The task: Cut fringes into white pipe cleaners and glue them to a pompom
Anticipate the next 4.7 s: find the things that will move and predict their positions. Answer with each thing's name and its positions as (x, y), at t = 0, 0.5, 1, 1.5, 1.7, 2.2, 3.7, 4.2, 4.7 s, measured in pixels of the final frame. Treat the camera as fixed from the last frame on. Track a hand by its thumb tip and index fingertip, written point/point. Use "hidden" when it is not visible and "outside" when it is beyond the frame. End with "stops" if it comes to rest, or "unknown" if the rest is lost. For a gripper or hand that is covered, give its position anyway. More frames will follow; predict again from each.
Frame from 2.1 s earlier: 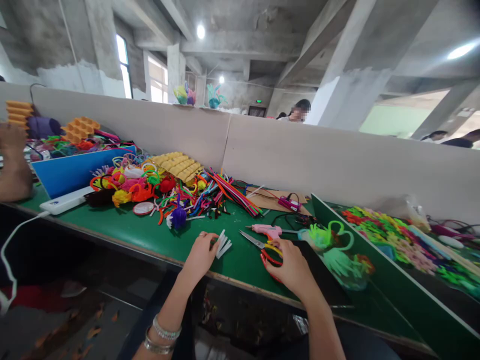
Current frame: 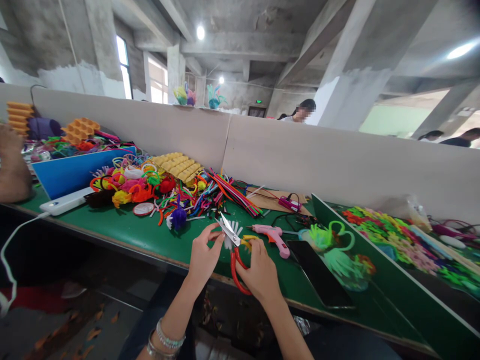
white pipe cleaner bundle: (231, 235) (232, 235) (232, 236) (231, 236) (231, 236) (232, 236) (227, 235) (219, 233) (216, 234)
red and yellow handled scissors: (238, 244) (238, 244) (238, 245) (237, 245) (237, 245) (238, 245) (238, 243) (254, 235) (256, 237)
left hand: (223, 233)/(221, 224) (224, 235)/(222, 225) (224, 234)/(221, 225) (224, 234)/(221, 225) (224, 234)/(221, 225) (224, 233)/(222, 225) (221, 233)/(220, 225) (213, 229)/(209, 219) (211, 226)/(213, 227)
right hand: (237, 255)/(245, 242) (238, 256)/(244, 246) (237, 257)/(242, 248) (236, 256)/(243, 248) (236, 256)/(243, 248) (237, 256)/(243, 249) (237, 256)/(244, 243) (258, 245)/(266, 234) (264, 247)/(268, 234)

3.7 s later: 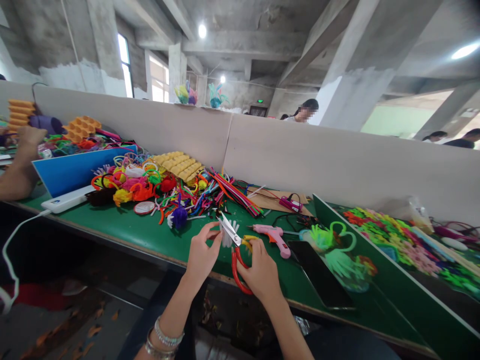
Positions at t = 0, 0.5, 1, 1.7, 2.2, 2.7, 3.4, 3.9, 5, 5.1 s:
white pipe cleaner bundle: (228, 235) (221, 233) (218, 234) (217, 230) (219, 234) stops
red and yellow handled scissors: (239, 243) (255, 235) (257, 237) (256, 232) (256, 235) (245, 245) (242, 246) stops
left hand: (222, 232)/(222, 225) (214, 229)/(211, 218) (212, 226)/(214, 227) (222, 231)/(216, 226) (223, 230)/(226, 226) (226, 232)/(225, 227) (226, 232)/(222, 229) stops
right hand: (238, 255)/(245, 243) (259, 245)/(267, 235) (266, 248)/(270, 234) (255, 244)/(270, 233) (251, 247)/(260, 235) (240, 254)/(247, 245) (239, 256)/(244, 253) (239, 255)/(244, 255) stops

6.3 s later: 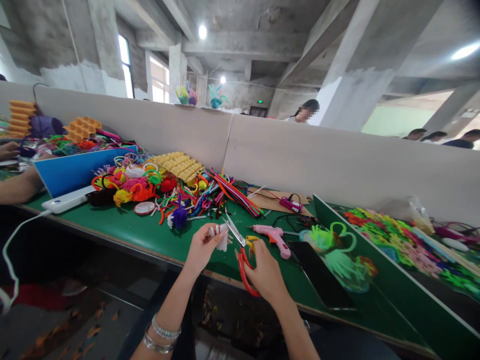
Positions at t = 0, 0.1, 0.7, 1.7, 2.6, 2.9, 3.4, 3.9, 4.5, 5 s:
red and yellow handled scissors: (245, 245) (244, 245) (244, 246) (244, 247) (252, 236) (257, 235) (254, 237) (260, 234) (253, 242) (242, 248)
right hand: (241, 255)/(248, 252) (241, 255)/(248, 253) (241, 255)/(247, 254) (242, 255)/(247, 256) (248, 248)/(264, 235) (262, 246)/(270, 233) (266, 250)/(260, 234) (263, 242)/(274, 235) (246, 252)/(256, 244) (240, 259)/(244, 247)

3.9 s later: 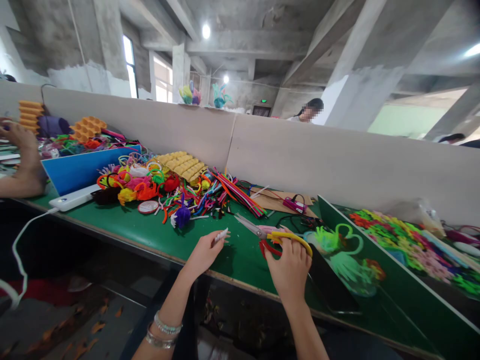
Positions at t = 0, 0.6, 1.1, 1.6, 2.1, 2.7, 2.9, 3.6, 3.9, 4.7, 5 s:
red and yellow handled scissors: (265, 235) (257, 243) (246, 249) stops
left hand: (225, 239)/(228, 235) (227, 235)/(227, 230) (225, 232)/(220, 226) (225, 231)/(221, 226) (224, 231)/(221, 229) (225, 233)/(226, 234) stops
right hand: (268, 243)/(279, 236) (250, 253)/(261, 246) (244, 260)/(249, 248) (246, 258)/(252, 247) (246, 258)/(252, 246) (246, 258)/(251, 245) (247, 258)/(251, 246) (245, 258)/(250, 251) stops

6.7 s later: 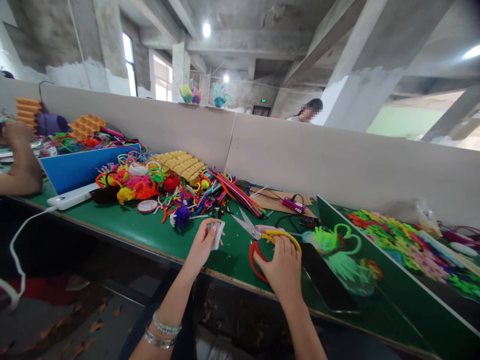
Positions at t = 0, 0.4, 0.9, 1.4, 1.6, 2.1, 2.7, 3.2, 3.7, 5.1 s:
white pipe cleaner bundle: (217, 234) (220, 235) (223, 238) (227, 237) (224, 237) (228, 236) stops
red and yellow handled scissors: (259, 236) (258, 236) (258, 236) (252, 240) (244, 246) stops
left hand: (218, 225)/(218, 222) (232, 235)/(221, 227) (228, 230)/(233, 227) (227, 232)/(226, 227) (225, 232)/(223, 226) (225, 229)/(227, 220) (228, 231)/(233, 218) (225, 230)/(230, 223) (223, 228)/(225, 223) (227, 229)/(222, 225)
right hand: (256, 246)/(271, 236) (256, 247)/(269, 236) (256, 248)/(269, 237) (248, 253)/(258, 238) (243, 259)/(250, 242) (243, 256)/(250, 243) (243, 257)/(250, 242) (243, 257)/(248, 243) (241, 257)/(246, 245) (242, 257)/(246, 247)

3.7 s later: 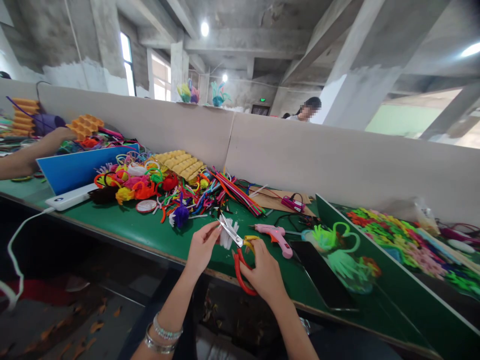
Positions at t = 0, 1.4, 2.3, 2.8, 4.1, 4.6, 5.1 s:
white pipe cleaner bundle: (228, 235) (230, 235) (229, 235) (228, 235) (217, 229) (212, 228) (211, 230)
red and yellow handled scissors: (241, 245) (241, 245) (240, 245) (239, 245) (260, 242) (263, 245) (269, 244)
left hand: (222, 227)/(223, 223) (225, 229)/(221, 224) (224, 229)/(220, 224) (223, 229)/(218, 224) (214, 226)/(211, 219) (210, 222)/(210, 219) (210, 225)/(214, 220)
right hand: (240, 256)/(245, 244) (240, 256)/(245, 246) (239, 256)/(243, 248) (239, 256)/(242, 248) (275, 249)/(270, 233) (278, 252)/(274, 230) (277, 249)/(281, 237)

